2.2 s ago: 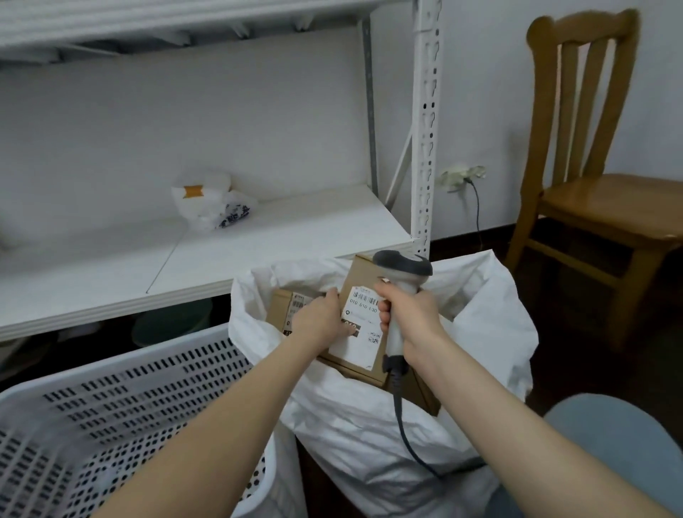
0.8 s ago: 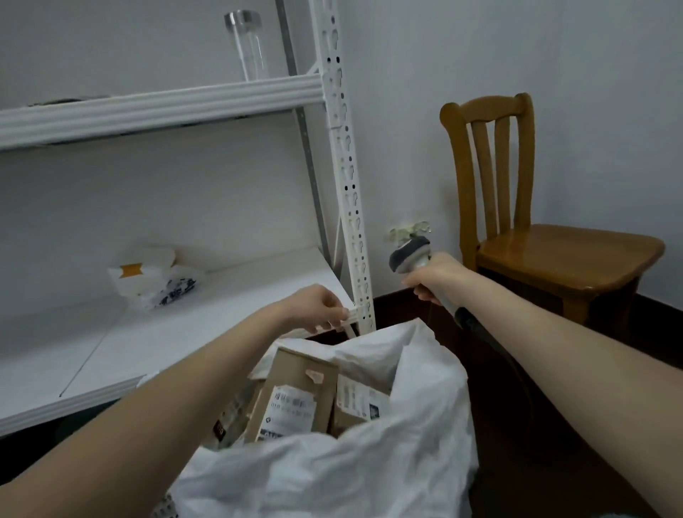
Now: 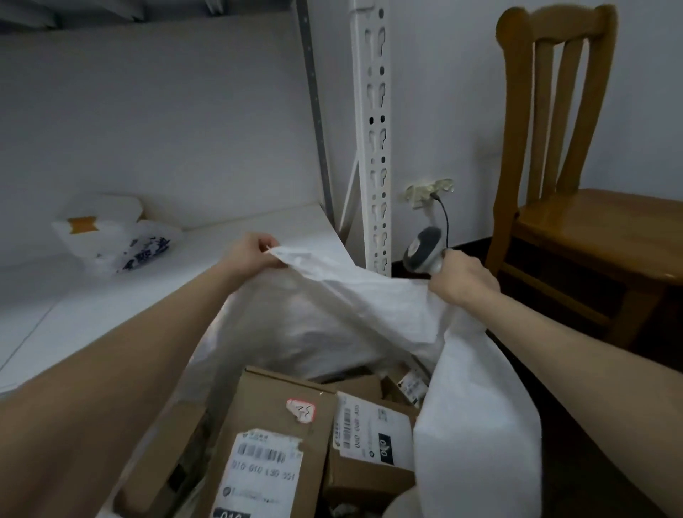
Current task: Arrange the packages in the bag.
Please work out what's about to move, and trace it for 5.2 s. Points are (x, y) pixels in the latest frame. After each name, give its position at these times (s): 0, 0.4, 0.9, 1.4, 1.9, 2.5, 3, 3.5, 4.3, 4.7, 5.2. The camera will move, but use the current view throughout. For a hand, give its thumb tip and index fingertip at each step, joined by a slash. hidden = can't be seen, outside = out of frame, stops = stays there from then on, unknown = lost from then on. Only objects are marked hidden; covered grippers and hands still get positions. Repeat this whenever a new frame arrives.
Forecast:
handheld barcode scanner: (427, 254) (436, 249) (401, 324) (416, 313) (425, 324) (523, 404) (424, 238) (483, 234) (332, 253) (364, 340) (347, 334)
large white woven sack: (454, 427) (455, 462) outside outside outside outside outside outside outside stops
long brown cardboard box with white label: (269, 454) (269, 454) (283, 473) (324, 396) (308, 442) (259, 418) (259, 418) (259, 418) (287, 420) (300, 443) (300, 438)
left hand: (288, 262)/(282, 258) (266, 283)/(253, 248) (295, 466)/(240, 372) (314, 349)/(306, 314) (327, 457)/(321, 414) (153, 379)/(76, 371) (91, 341)/(97, 362) (89, 328)/(111, 343) (281, 406)/(258, 351) (283, 429)/(265, 395) (286, 422)/(282, 371)
right hand: (438, 276)/(439, 270) (432, 280)/(441, 269) (398, 369)/(412, 348) (410, 348)/(423, 333) (412, 357)/(432, 345) (495, 438)/(539, 425) (415, 286)/(426, 262) (478, 284)/(492, 262) (300, 298)/(341, 299) (344, 373)/(369, 356) (317, 366)/(344, 360)

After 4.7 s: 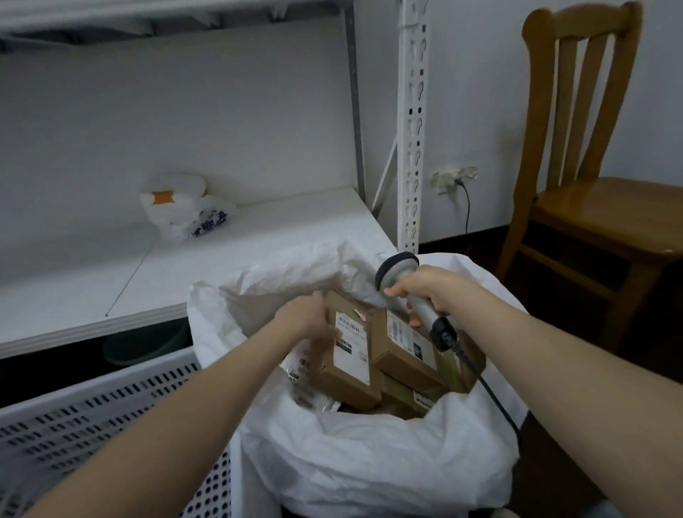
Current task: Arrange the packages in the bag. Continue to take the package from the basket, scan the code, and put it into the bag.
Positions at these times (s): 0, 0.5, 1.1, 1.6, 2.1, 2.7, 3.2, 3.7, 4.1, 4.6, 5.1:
handheld barcode scanner: (401, 276) (390, 268) (382, 271) (354, 325) (170, 397) (132, 443) (173, 465) (164, 452) (131, 425) (132, 438) (104, 435)
large white woven sack: (374, 454) (374, 454) (374, 454) outside (390, 369) stops
long brown cardboard box with white label: (349, 352) (347, 355) (340, 339) stops
grey plastic mailer pouch: hidden hidden hidden hidden outside outside outside (118, 500) (70, 479) (66, 501) (75, 517)
left hand: (339, 337)/(324, 318) (340, 337)/(335, 304) (330, 335)/(320, 333) (275, 402)/(275, 387) (129, 454)/(115, 436) outside/(60, 513) outside/(126, 507) (89, 494)/(86, 499) (12, 489)/(25, 484) outside/(23, 501) (61, 487)/(70, 465)
right hand: (387, 296)/(404, 290) (369, 287)/(386, 289) (359, 285)/(372, 301) (325, 345)/(335, 355) (146, 433)/(153, 433) (110, 474)/(119, 472) (157, 491)/(157, 494) (145, 478)/(147, 481) (94, 462)/(119, 448) (99, 480)/(127, 456) (92, 487)/(96, 468)

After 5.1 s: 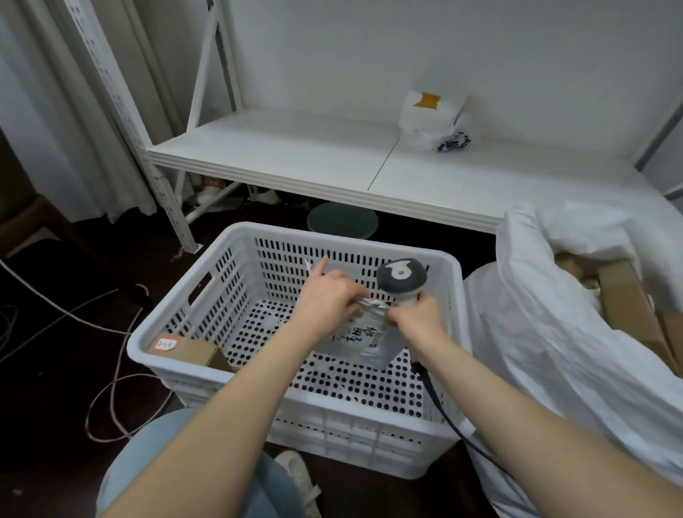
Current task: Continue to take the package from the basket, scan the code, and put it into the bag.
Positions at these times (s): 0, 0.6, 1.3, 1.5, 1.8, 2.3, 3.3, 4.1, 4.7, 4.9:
handheld barcode scanner: (402, 283) (451, 294) (432, 342) (438, 352) (448, 353) (447, 352) outside (396, 267) (303, 311) (307, 311)
grey plastic mailer pouch: (363, 331) (364, 296) (374, 317) (376, 321) (384, 323) (383, 324) outside (652, 296) stops
flat brown box with 060 label: (190, 352) (190, 352) (190, 352) (190, 352) (190, 352) (190, 352) hidden hidden (197, 360) (210, 356)
left hand: (365, 304)/(368, 291) (336, 303)/(335, 305) (358, 310)/(353, 317) (361, 314)/(356, 319) (369, 318)/(362, 324) (368, 318)/(366, 322) (672, 261)/(648, 248) (311, 288)/(301, 272) (220, 372)/(218, 342) (243, 332)/(230, 315)
right hand: (382, 317)/(389, 305) (419, 312)/(423, 311) (408, 360)/(408, 366) (414, 375)/(415, 381) (425, 383)/(430, 386) (422, 378)/(425, 384) outside (373, 286)/(374, 291) (287, 327)/(289, 330) (290, 327)/(291, 330)

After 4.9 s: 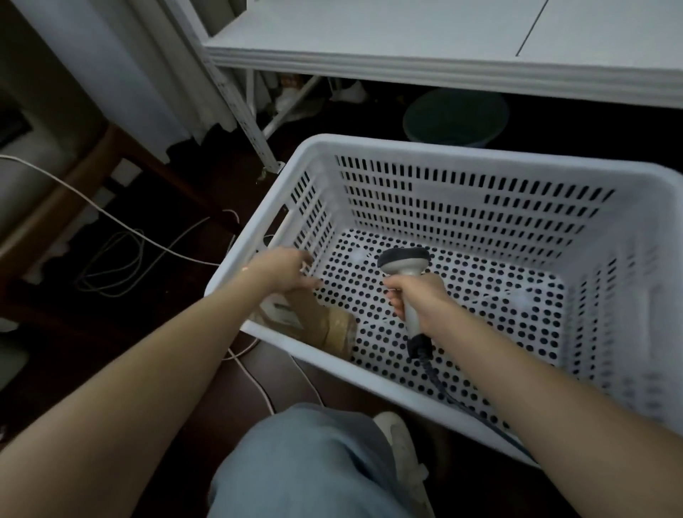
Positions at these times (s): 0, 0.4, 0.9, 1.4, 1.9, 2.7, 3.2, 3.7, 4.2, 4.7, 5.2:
handheld barcode scanner: (404, 265) (438, 257) (447, 259) (474, 280) (512, 277) (507, 308) (523, 274) outside outside outside outside
flat brown box with 060 label: (288, 313) (306, 282) (356, 264) (394, 270) (457, 273) (448, 303) (462, 293) (677, 337) outside outside outside
left hand: (324, 284)/(310, 260) (316, 210)/(303, 208) (341, 267)/(317, 245) (384, 293)/(375, 282) (444, 298)/(433, 294) (439, 315)/(430, 273) (443, 287)/(436, 285) (489, 224)/(479, 198) (545, 297)/(521, 259) (531, 295)/(513, 254) (532, 291)/(511, 254)
right hand: (381, 285)/(382, 290) (412, 275)/(410, 279) (422, 274)/(423, 277) (454, 293)/(452, 294) (488, 281)/(497, 283) (486, 303)/(489, 317) (496, 273)/(487, 281) outside/(665, 195) outside outside outside

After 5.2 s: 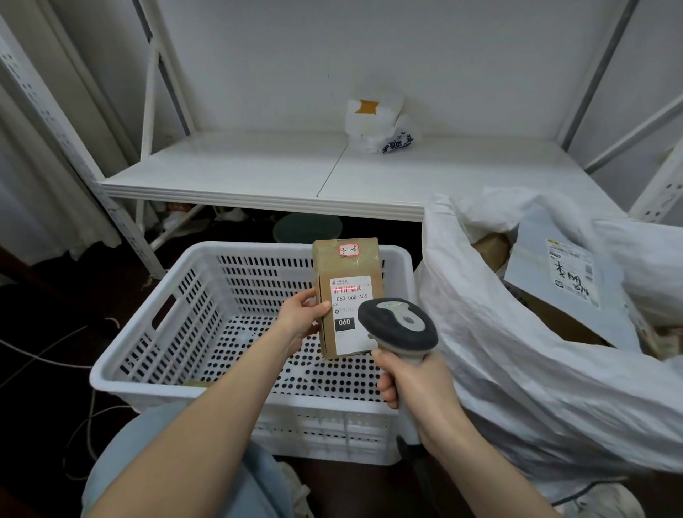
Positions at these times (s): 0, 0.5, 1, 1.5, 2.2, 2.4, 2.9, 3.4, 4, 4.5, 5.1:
handheld barcode scanner: (399, 334) (397, 335) (395, 336) (397, 317) outside outside (618, 240) (320, 286) (281, 329) (334, 347) (370, 282)
flat brown box with 060 label: (348, 298) (346, 297) (347, 296) (339, 283) (599, 269) (603, 304) (649, 310) stops
small taped brown box with 010 label: (197, 385) (197, 385) (197, 385) (197, 385) (197, 385) (197, 385) (197, 385) (197, 385) (210, 386) (299, 381) (309, 284)
left hand: (327, 307)/(320, 292) (325, 306)/(315, 291) (326, 307)/(316, 291) (321, 295)/(312, 285) (636, 243)/(608, 222) (634, 283)/(602, 262) (480, 247)/(478, 235) (251, 315)/(246, 310) (209, 387)/(196, 384) (289, 378)/(283, 379) (291, 288)/(289, 290)
right hand: (372, 353)/(375, 369) (370, 356)/(370, 368) (368, 359)/(370, 370) (368, 338)/(369, 350) outside outside (569, 259)/(574, 264) (304, 307)/(306, 310) (271, 345)/(273, 347) (319, 358)/(327, 364) (347, 292)/(349, 293)

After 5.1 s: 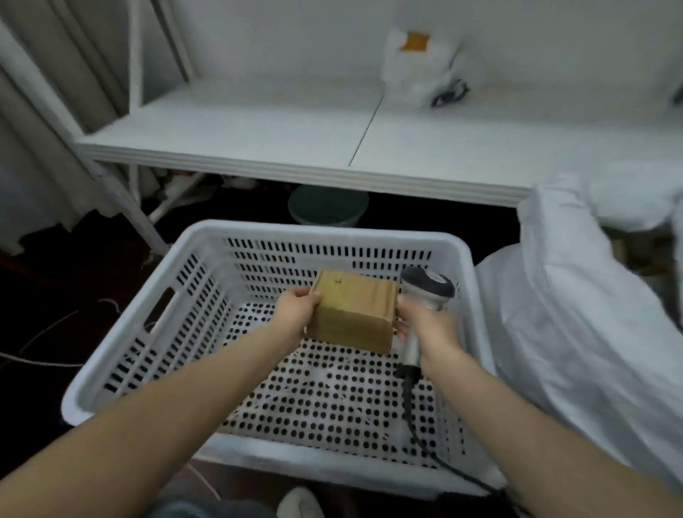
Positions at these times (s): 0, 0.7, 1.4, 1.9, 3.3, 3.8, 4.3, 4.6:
handheld barcode scanner: (426, 292) (536, 313) (549, 316) (552, 308) (522, 375) (517, 439) (517, 439) (510, 441)
small taped brown box with 010 label: (353, 311) (422, 319) (429, 316) (424, 334) (411, 320) (399, 326) stops
left hand: (317, 292)/(314, 292) (346, 290)/(355, 302) (349, 290)/(364, 286) (359, 299)/(365, 301) (387, 336)/(369, 316) (380, 346)/(356, 317) (378, 345)/(356, 321) (374, 346)/(363, 324)
right hand: (393, 303)/(394, 304) (483, 304)/(492, 311) (504, 304)/(509, 311) (502, 310)/(511, 313) (470, 392)/(475, 388) (450, 461)/(468, 511) (447, 462)/(465, 511) (443, 468)/outside

